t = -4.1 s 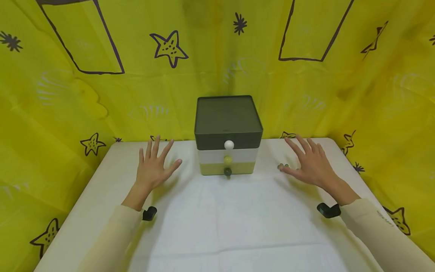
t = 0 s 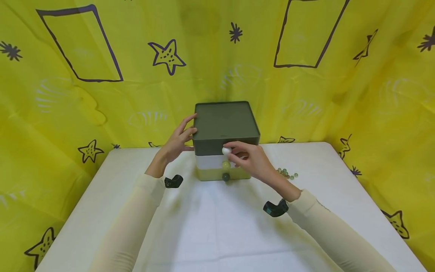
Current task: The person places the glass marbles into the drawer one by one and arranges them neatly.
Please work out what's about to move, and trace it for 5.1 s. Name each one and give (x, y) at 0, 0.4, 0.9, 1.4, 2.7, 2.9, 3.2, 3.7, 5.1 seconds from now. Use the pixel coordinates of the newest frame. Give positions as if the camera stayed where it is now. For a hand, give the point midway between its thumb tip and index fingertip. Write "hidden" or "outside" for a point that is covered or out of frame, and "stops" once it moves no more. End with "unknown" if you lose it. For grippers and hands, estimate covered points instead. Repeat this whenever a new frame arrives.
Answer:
dark green drawer with white knob: (225, 147) (225, 147) (225, 150) (228, 154) (229, 168) stops
right hand: (229, 153) (229, 154) (230, 156) (232, 165) (234, 196) (234, 197) (234, 199) (239, 201) (290, 169)

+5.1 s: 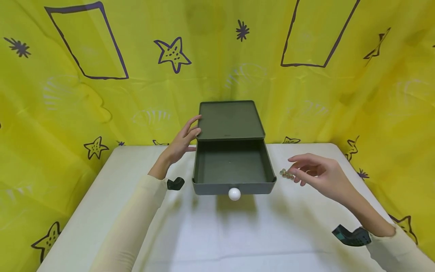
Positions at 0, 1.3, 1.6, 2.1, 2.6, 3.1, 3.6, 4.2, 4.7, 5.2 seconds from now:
right hand: (296, 170) (309, 167) (308, 168) (305, 172) (305, 174) (304, 177) (304, 178) (305, 177) (304, 176) (308, 174)

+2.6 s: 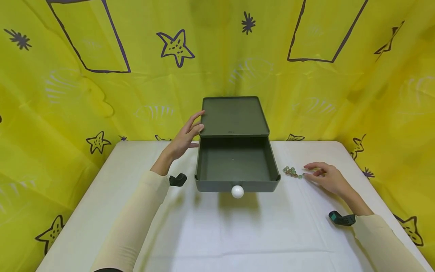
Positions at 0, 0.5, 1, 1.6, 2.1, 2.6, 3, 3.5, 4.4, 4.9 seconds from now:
green glass marble: (304, 175) (304, 174) (304, 174) (304, 174) (305, 172) (308, 170) (313, 156) (318, 138) (300, 119) (274, 116)
right hand: (309, 172) (309, 175) (308, 176) (309, 175) (308, 174) (312, 172) (318, 159) (324, 141) (305, 122) (279, 119)

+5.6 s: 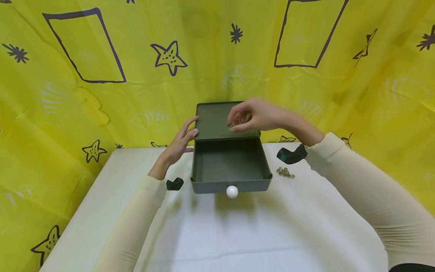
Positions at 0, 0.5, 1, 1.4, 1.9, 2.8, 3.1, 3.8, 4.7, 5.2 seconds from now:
green glass marble: (230, 127) (213, 140) (208, 148) (207, 148) (208, 170) hidden hidden hidden hidden hidden
right hand: (235, 130) (217, 143) (211, 149) (211, 150) (211, 149) (225, 139) (240, 136) (275, 132) (294, 149) (295, 157)

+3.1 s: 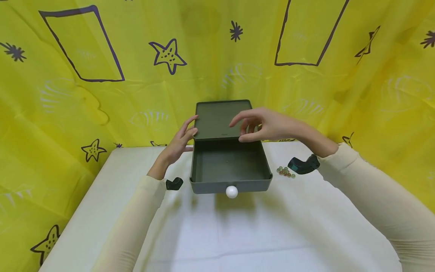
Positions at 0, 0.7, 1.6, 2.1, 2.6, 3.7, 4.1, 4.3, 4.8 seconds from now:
right hand: (240, 135) (276, 132) (295, 149) (296, 157) (296, 168) (297, 177) stops

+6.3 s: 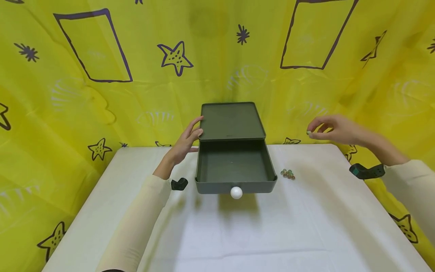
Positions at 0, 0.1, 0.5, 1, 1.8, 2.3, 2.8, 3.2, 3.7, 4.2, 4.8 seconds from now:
green glass marble: (309, 133) (309, 130) (308, 119) (296, 113) (255, 118) (229, 129) (215, 141) (212, 144) (211, 168) hidden hidden
right hand: (314, 136) (314, 133) (313, 123) (301, 116) (260, 120) (234, 131) (219, 143) (216, 147) (214, 146) (215, 146) (222, 141)

